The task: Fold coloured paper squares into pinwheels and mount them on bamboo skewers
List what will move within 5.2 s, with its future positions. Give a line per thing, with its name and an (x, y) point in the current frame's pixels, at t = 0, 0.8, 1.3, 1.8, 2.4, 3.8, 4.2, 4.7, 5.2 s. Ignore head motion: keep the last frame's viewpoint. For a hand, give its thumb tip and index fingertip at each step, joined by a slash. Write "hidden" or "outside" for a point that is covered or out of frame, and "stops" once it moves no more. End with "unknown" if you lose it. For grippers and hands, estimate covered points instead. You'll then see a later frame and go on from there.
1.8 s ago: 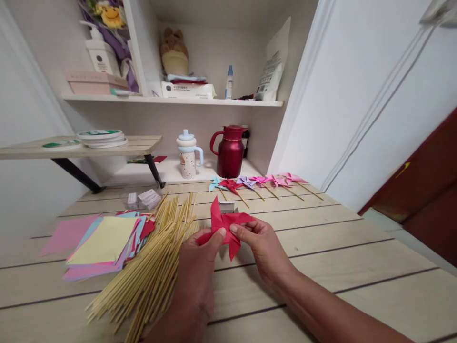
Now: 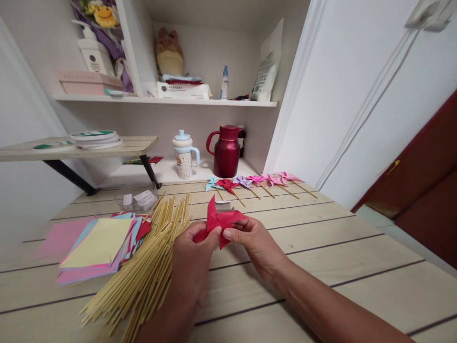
red paper pinwheel: (219, 224) (225, 224) (225, 225) (224, 225) (217, 222) (184, 209) (181, 212) (186, 212) (192, 211)
left hand: (222, 227)/(220, 225) (232, 229)/(214, 210) (228, 226)/(224, 222) (224, 229)/(224, 227) (216, 226)/(217, 221) (186, 214)/(184, 217) (184, 216)/(182, 221) (189, 216)/(187, 222) (195, 216)/(191, 220)
right hand: (224, 232)/(221, 224) (230, 221)/(228, 218) (230, 223)/(228, 222) (228, 224)/(229, 223) (231, 218)/(225, 218) (219, 208)/(217, 214) (220, 210)/(217, 216) (229, 216)/(226, 220) (227, 245)/(222, 254)

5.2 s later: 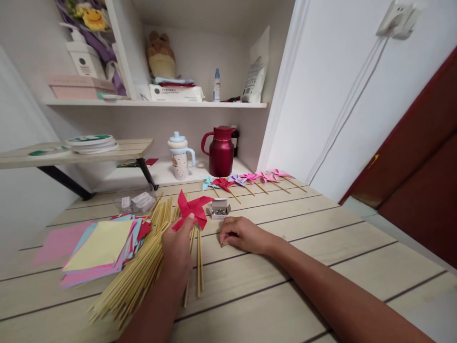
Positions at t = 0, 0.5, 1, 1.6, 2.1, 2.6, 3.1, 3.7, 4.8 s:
red paper pinwheel: (191, 211) (198, 212) (200, 212) (203, 214) (202, 214) (200, 213) (201, 213) (202, 213) (207, 215)
small metal thumbtack: (222, 245) (223, 246) (221, 246) (235, 260) (237, 260) (235, 259) (236, 260) (236, 260) (228, 219)
left hand: (194, 215)/(191, 219) (201, 216)/(196, 220) (203, 218)/(199, 224) (205, 219)/(203, 227) (204, 220)/(201, 227) (204, 219)/(201, 224) (205, 219)/(202, 227) (205, 219)/(203, 227) (207, 220)/(203, 221)
right hand: (226, 241)/(221, 248) (230, 242)/(221, 248) (221, 244)/(221, 247) (236, 262)/(237, 258) (232, 255)/(232, 251) (240, 262)/(236, 254) (238, 269)/(236, 260) (238, 266)/(234, 261) (228, 222)/(230, 220)

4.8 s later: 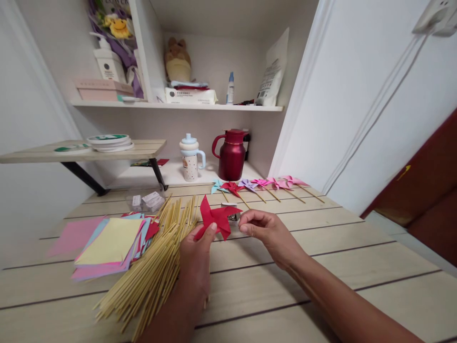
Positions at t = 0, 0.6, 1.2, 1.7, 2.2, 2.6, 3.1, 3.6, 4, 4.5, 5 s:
red paper pinwheel: (216, 219) (219, 219) (224, 224) (227, 224) (227, 223) (227, 222) (228, 223) (230, 224) (230, 223) (229, 224) (210, 218)
small metal thumbtack: (239, 226) (234, 226) (231, 230) (231, 231) (230, 229) (231, 229) (232, 228) (232, 229) (232, 229) (232, 228) (238, 221)
left hand: (216, 224)/(211, 225) (219, 223)/(215, 222) (229, 228)/(228, 225) (228, 229)/(225, 225) (230, 226)/(229, 222) (230, 227)/(229, 222) (231, 230)/(229, 227) (230, 229)/(230, 223) (231, 229)/(232, 228) (231, 229)/(230, 226) (214, 223)/(213, 224)
right hand: (239, 228)/(241, 227) (232, 230)/(236, 231) (232, 232)/(235, 233) (231, 231)/(235, 234) (232, 228)/(236, 230) (233, 228)/(238, 228) (234, 227)/(237, 229) (234, 227)/(238, 230) (233, 227)/(243, 231) (235, 226)/(236, 232) (239, 222)/(240, 224)

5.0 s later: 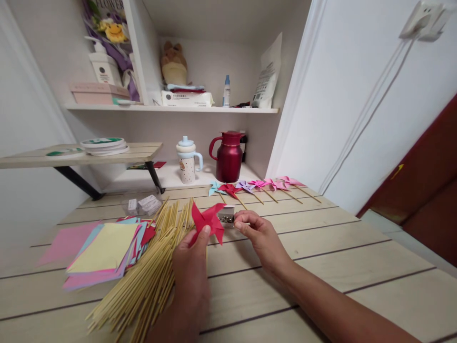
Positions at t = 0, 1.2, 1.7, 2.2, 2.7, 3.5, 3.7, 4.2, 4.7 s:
red paper pinwheel: (207, 221) (211, 221) (224, 228) (229, 229) (231, 226) (228, 231) (230, 231) (228, 227) (227, 228)
small metal thumbtack: (235, 224) (226, 254) stops
left hand: (211, 226)/(211, 227) (214, 225)/(213, 225) (227, 231)/(228, 228) (232, 233)/(219, 217) (224, 225)/(224, 224) (226, 230)/(228, 239) (229, 231)/(231, 238) (228, 233)/(225, 234) (227, 232)/(229, 231)
right hand: (236, 224)/(237, 226) (230, 230)/(226, 218) (228, 234)/(230, 230) (233, 226)/(234, 233) (233, 228)/(239, 235) (229, 232)/(242, 239) (229, 230)/(242, 239) (231, 228)/(240, 235) (230, 230)/(237, 239)

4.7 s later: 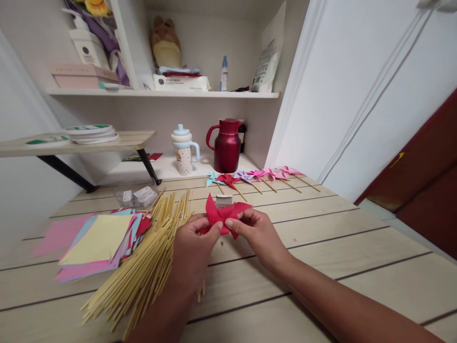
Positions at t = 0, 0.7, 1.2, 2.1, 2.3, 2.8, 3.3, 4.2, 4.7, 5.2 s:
red paper pinwheel: (224, 217) (214, 216) (216, 217) (224, 221) (223, 220) (222, 216) (221, 218) (225, 217) (222, 218) (220, 217)
left hand: (224, 222)/(226, 221) (214, 219)/(214, 221) (215, 221)/(215, 221) (223, 225)/(225, 224) (222, 224)/(225, 223) (220, 222)/(222, 225) (215, 224)/(217, 223) (222, 222)/(224, 226) (218, 223)/(219, 222) (213, 222)/(215, 222)
right hand: (226, 220)/(234, 228) (233, 211)/(239, 228) (237, 210)/(237, 216) (234, 210)/(237, 219) (233, 212)/(236, 221) (231, 216)/(237, 223) (236, 209)/(238, 217) (234, 213)/(240, 221) (232, 217)/(237, 223) (241, 201)/(237, 216)

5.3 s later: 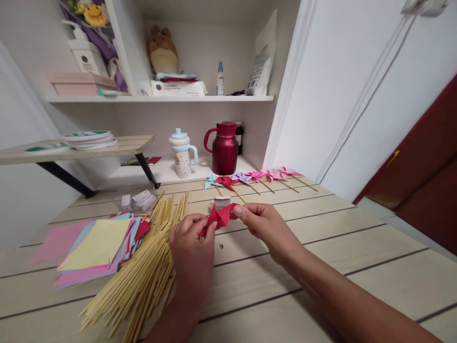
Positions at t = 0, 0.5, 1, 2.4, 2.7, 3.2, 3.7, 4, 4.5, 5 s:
red paper pinwheel: (219, 217) (223, 219) (225, 220) (218, 218) (222, 220) (224, 220) (224, 218) (223, 219) (217, 218) (200, 215)
left hand: (212, 224)/(214, 222) (220, 223)/(223, 223) (223, 224)/(224, 225) (219, 221)/(220, 219) (222, 223)/(224, 222) (225, 223)/(225, 225) (227, 222)/(222, 216) (227, 224)/(225, 220) (218, 222)/(217, 217) (205, 219)/(206, 218)
right hand: (233, 207)/(233, 223) (232, 215)/(235, 222) (229, 216)/(242, 227) (223, 229)/(223, 218) (223, 223)/(230, 226) (227, 220)/(238, 228) (228, 218)/(238, 229) (228, 219)/(233, 227) (230, 211)/(228, 225) (228, 213)/(228, 213)

